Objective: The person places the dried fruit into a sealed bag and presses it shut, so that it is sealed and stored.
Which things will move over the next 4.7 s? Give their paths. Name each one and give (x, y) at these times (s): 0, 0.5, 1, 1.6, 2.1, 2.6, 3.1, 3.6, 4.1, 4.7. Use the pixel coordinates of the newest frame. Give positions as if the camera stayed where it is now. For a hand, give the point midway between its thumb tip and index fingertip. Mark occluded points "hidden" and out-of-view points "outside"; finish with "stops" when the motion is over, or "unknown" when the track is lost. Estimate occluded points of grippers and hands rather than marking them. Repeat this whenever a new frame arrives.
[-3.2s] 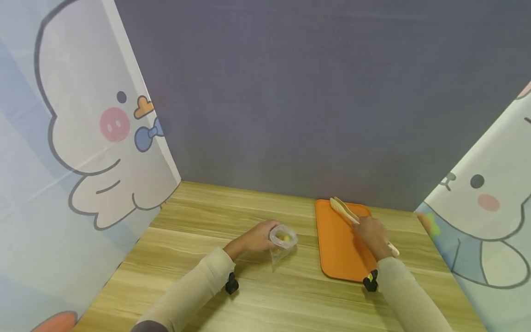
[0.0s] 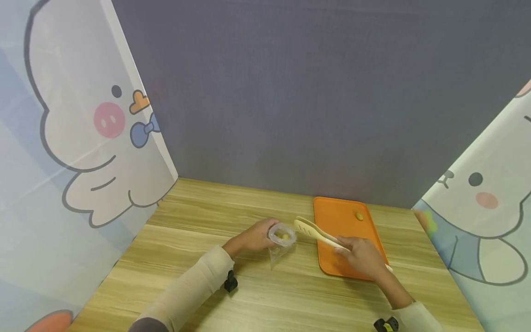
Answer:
cream kitchen tongs: (340, 245) (331, 244) (327, 241) (339, 234) (355, 230) (367, 231) (379, 236) (389, 241) stops
right hand: (338, 248) (330, 247) (326, 246) (338, 236) (355, 233) (368, 233) (381, 235) (392, 239) (392, 243) (392, 244)

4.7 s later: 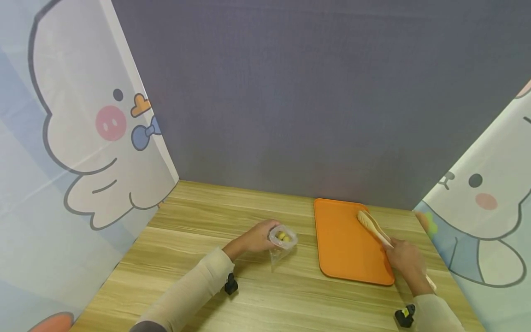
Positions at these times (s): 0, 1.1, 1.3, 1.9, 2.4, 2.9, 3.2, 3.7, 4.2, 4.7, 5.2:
cream kitchen tongs: (391, 245) (374, 243) (368, 242) (347, 244) (334, 246) (326, 246) (327, 245) (338, 238) (359, 231) (380, 233) (400, 244)
yellow dried fruit piece: (359, 219) (335, 214) hidden hidden hidden hidden hidden (281, 237) hidden hidden hidden
right hand: (393, 245) (373, 244) (367, 244) (346, 247) (333, 251) (325, 252) (326, 251) (338, 240) (358, 230) (381, 234) (402, 245)

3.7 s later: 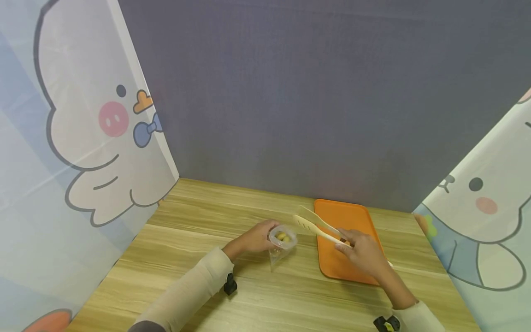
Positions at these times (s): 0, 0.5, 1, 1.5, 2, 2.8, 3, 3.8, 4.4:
cream kitchen tongs: (340, 239) (361, 232) (382, 235) (401, 246) (409, 257) stops
right hand: (339, 241) (359, 232) (381, 236) (402, 247) (412, 264) (412, 268) (413, 267) (382, 236) (334, 237)

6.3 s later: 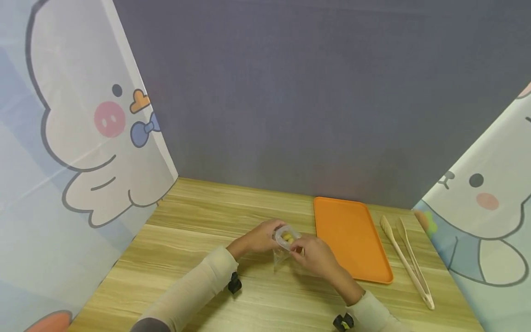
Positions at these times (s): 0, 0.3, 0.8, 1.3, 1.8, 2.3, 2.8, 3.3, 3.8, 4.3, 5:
clear zip bag: (285, 243) (284, 244) (289, 242) (299, 239) (303, 235) (303, 229) (304, 230) (306, 234) (300, 230) (297, 221) (298, 216)
left hand: (288, 240) (287, 241) (290, 240) (289, 239) (291, 247) (283, 247) (284, 238) (290, 217) (288, 217) (291, 205) (287, 193)
right hand: (292, 258) (292, 255) (303, 237) (313, 222) (319, 218) (332, 211) (322, 214) (322, 215) (326, 221) (312, 237) (307, 248)

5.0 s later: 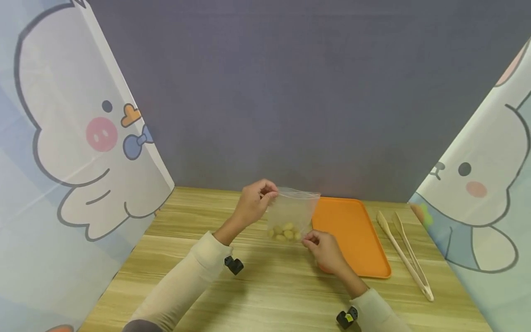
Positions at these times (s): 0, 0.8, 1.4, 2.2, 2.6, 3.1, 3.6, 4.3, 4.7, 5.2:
clear zip bag: (291, 216) (292, 214) (288, 222) (293, 227) (293, 229) (291, 232) stops
left hand: (278, 194) (274, 194) (279, 204) (277, 207) (274, 215) (273, 216) (274, 214) (282, 219) stops
right hand: (303, 247) (309, 248) (309, 220) (313, 213) (313, 216) (311, 220) (310, 221) (310, 218) (307, 225) (303, 223)

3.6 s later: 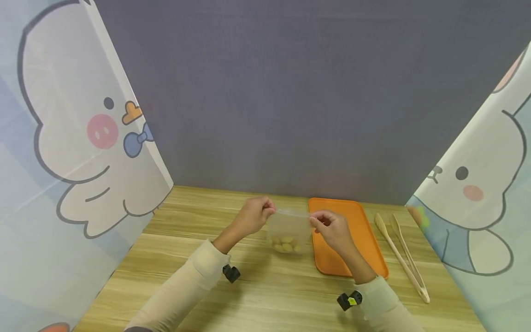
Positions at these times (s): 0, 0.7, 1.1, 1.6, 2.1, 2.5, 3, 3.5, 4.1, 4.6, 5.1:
left hand: (274, 214) (282, 219) (282, 220) (284, 222) (287, 224) (289, 225) (292, 227) (285, 225) stops
right hand: (310, 222) (310, 219) (307, 225) (303, 224) (299, 226) (296, 226) (293, 227) (297, 225) (297, 223) (286, 222) (295, 226)

